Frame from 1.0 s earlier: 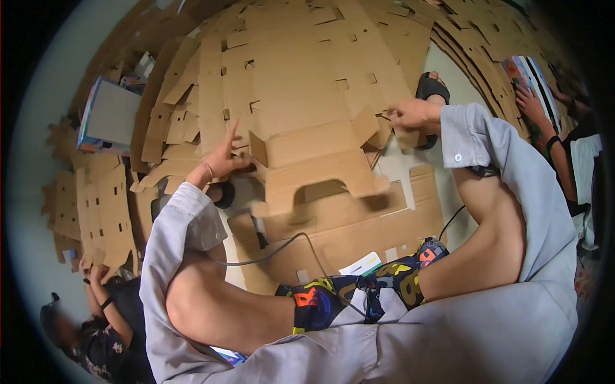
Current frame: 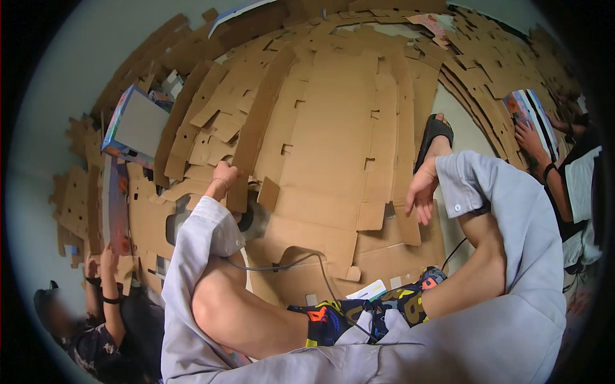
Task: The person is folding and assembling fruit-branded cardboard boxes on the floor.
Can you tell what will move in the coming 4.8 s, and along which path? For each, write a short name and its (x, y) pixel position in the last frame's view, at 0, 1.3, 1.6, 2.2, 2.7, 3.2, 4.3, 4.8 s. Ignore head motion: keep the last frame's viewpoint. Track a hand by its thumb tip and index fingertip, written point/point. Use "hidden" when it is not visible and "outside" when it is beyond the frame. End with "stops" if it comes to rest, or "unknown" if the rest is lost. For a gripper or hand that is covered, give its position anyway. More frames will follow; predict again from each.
creased die-cut cardboard box blank: (325, 149) (130, 30) (49, 115) (154, 220) stops
flat die-cut cardboard box blanks: hidden (324, 112) (324, 112) (324, 112) (324, 112) (324, 112) (328, 129) (334, 126)
left hand: (241, 167)/(233, 168) (57, 111)/(63, 99) (93, 72)/(108, 69) (272, 191)/(271, 172) (274, 204)/(273, 183) (276, 204)/(276, 185) (279, 184)/(287, 176) (291, 183)/(291, 179)
right hand: (407, 212)/(420, 222) (386, 158)/(377, 158) (379, 188)/(369, 185) (385, 204)/(383, 198) (393, 195)/(389, 184) (396, 193)/(391, 182) (395, 193)/(391, 185) (390, 174)/(383, 165)

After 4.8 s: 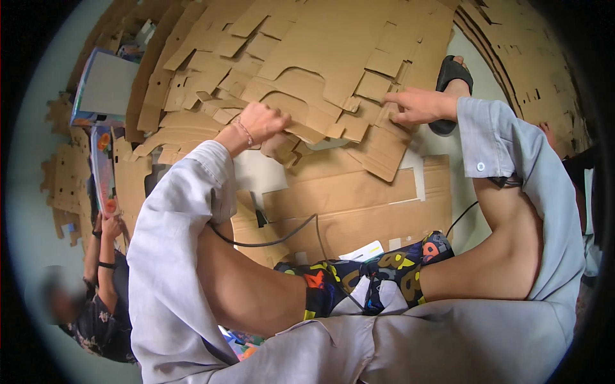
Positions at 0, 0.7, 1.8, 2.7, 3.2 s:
flat die-cut cardboard box blanks: (327, 53) (306, 71) (298, 73) (285, 83) (277, 95)
left hand: (276, 122)/(277, 118) (295, 158)/(297, 149) (286, 153)/(303, 127) (252, 155)/(239, 117) (225, 172)/(236, 126)
right hand: (398, 117)/(390, 105) (349, 148)/(358, 152) (319, 178)/(331, 175) (329, 190)/(345, 180) (330, 181)/(344, 177)

